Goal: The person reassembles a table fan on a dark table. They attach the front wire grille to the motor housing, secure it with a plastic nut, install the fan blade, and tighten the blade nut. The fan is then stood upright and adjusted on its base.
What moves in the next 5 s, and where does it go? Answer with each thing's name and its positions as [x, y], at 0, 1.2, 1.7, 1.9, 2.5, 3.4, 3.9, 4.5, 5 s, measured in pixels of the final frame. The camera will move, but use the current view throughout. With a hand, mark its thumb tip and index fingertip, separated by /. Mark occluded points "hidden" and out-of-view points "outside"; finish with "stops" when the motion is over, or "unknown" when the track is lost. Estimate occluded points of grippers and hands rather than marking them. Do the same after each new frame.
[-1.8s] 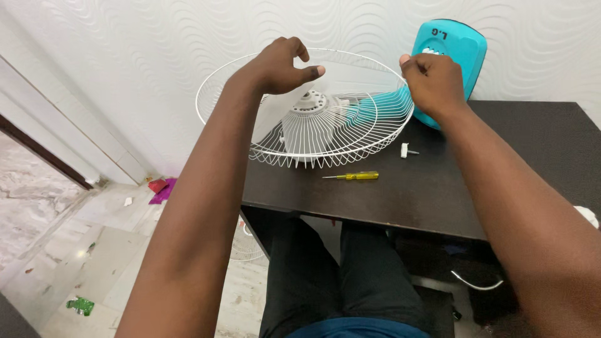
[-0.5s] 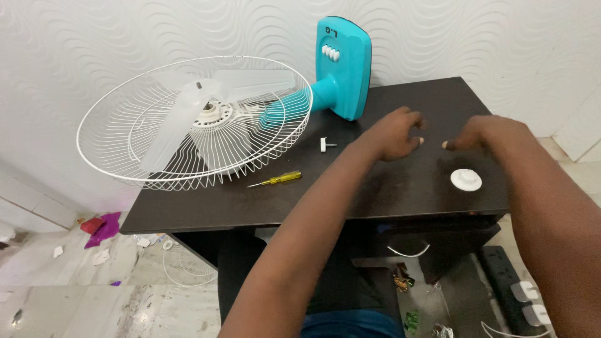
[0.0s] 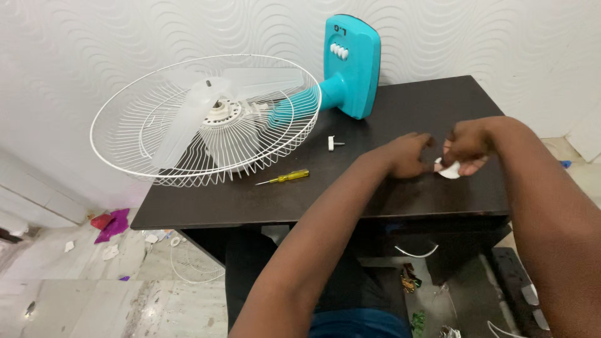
white plastic blade nut: [448, 168] [201, 87] [202, 89] [203, 92] [199, 86] [195, 91] [198, 91] stops
translucent plastic fan blade: [208, 89] [215, 114] [215, 114] [214, 116] [216, 103] stops
left hand: [435, 168]/[431, 145] [224, 101]/[207, 79] [225, 100]/[212, 82] [226, 103]/[211, 76] [220, 111]/[210, 77] [222, 111]/[210, 80] [224, 111]/[210, 79] [223, 112]/[211, 82] [223, 110]/[209, 86]
right hand: [441, 168]/[450, 168] [221, 86]/[228, 75] [223, 88]/[227, 78] [225, 88]/[231, 78] [220, 86]/[222, 77] [218, 82]/[219, 82] [220, 87]/[235, 87] [231, 87]/[233, 82] [232, 85]/[228, 78]

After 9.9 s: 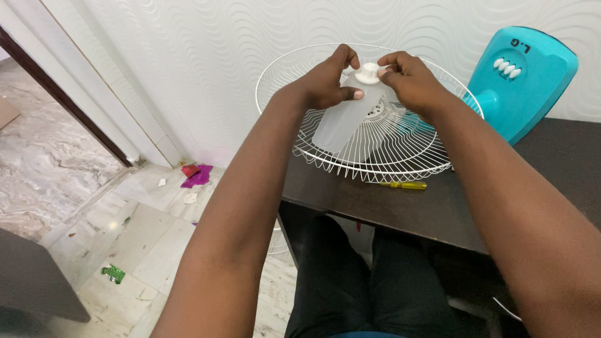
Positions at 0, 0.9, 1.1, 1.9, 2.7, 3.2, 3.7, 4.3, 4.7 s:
left hand: [364, 96]/[357, 66] [361, 98]/[351, 78] [364, 98]/[359, 68] [363, 97]/[361, 68] [365, 96]/[366, 56] [362, 98]/[359, 70] [363, 98]/[359, 73] [362, 97]/[358, 77] [364, 98]/[369, 65]
right hand: [380, 74]/[380, 66] [381, 77]/[381, 67] [380, 78]/[381, 68] [376, 80]/[380, 70] [375, 79]/[381, 69] [379, 78]/[382, 69] [377, 80]/[382, 72] [381, 78]/[381, 71] [372, 85]/[381, 75]

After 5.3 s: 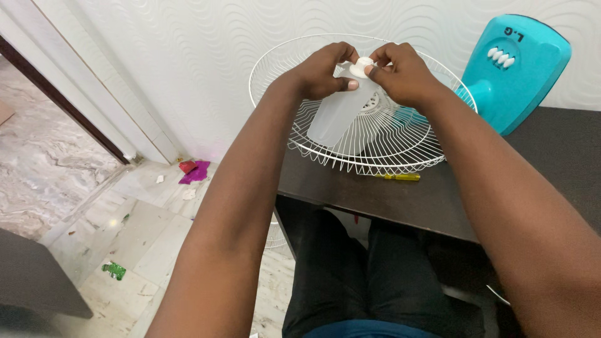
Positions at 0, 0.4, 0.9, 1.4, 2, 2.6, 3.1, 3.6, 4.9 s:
translucent plastic fan blade: [362, 84] [363, 84] [364, 86] [356, 93] stops
left hand: [356, 87]/[355, 62] [358, 87]/[354, 65] [360, 90]/[358, 60] [366, 88]/[358, 58] [367, 96]/[356, 65] [369, 90]/[354, 65] [368, 95]/[355, 63] [367, 95]/[356, 65] [370, 90]/[354, 65]

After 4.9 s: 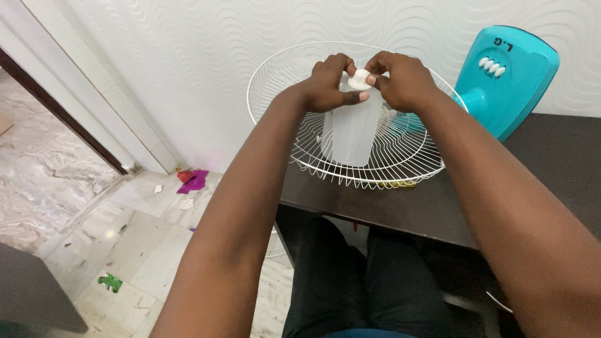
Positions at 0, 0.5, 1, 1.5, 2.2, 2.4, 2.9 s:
left hand: [367, 100]/[351, 76] [367, 104]/[355, 72] [365, 105]/[356, 73] [366, 106]/[356, 74] [369, 102]/[356, 76] [369, 104]/[355, 79] [336, 78]/[318, 68]
right hand: [371, 81]/[371, 72] [360, 81]/[374, 76] [359, 83]/[370, 77] [362, 83]/[370, 76] [369, 83]/[369, 71] [380, 85]/[378, 73] [480, 113]/[476, 95]

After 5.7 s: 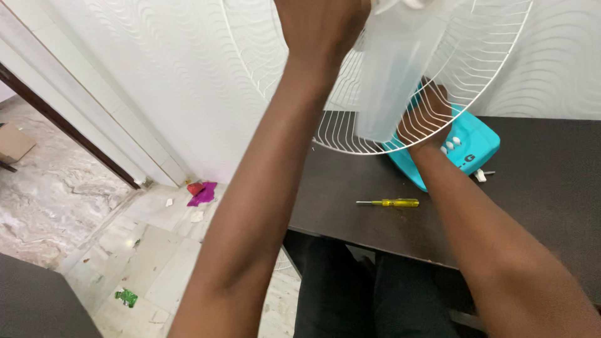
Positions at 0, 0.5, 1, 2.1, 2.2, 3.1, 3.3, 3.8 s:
turquoise table fan with white wire grille: [423, 66] [408, 71] [417, 65] [431, 82] [426, 74] [438, 89] [427, 86] [409, 89]
white plastic blade nut: [411, 3] hidden hidden [446, 80] [437, 65] [374, 59] [362, 63] [352, 52]
translucent plastic fan blade: [404, 33] [386, 36] [380, 48] [448, 66] [439, 53] [388, 58] [373, 68] [355, 61]
right hand: [391, 96]/[415, 83] [384, 102]/[410, 94] [395, 128]/[417, 107] [396, 143]/[415, 113] [396, 143]/[417, 116] [403, 154]/[417, 130] [406, 151]/[427, 134] [397, 157]/[420, 136]

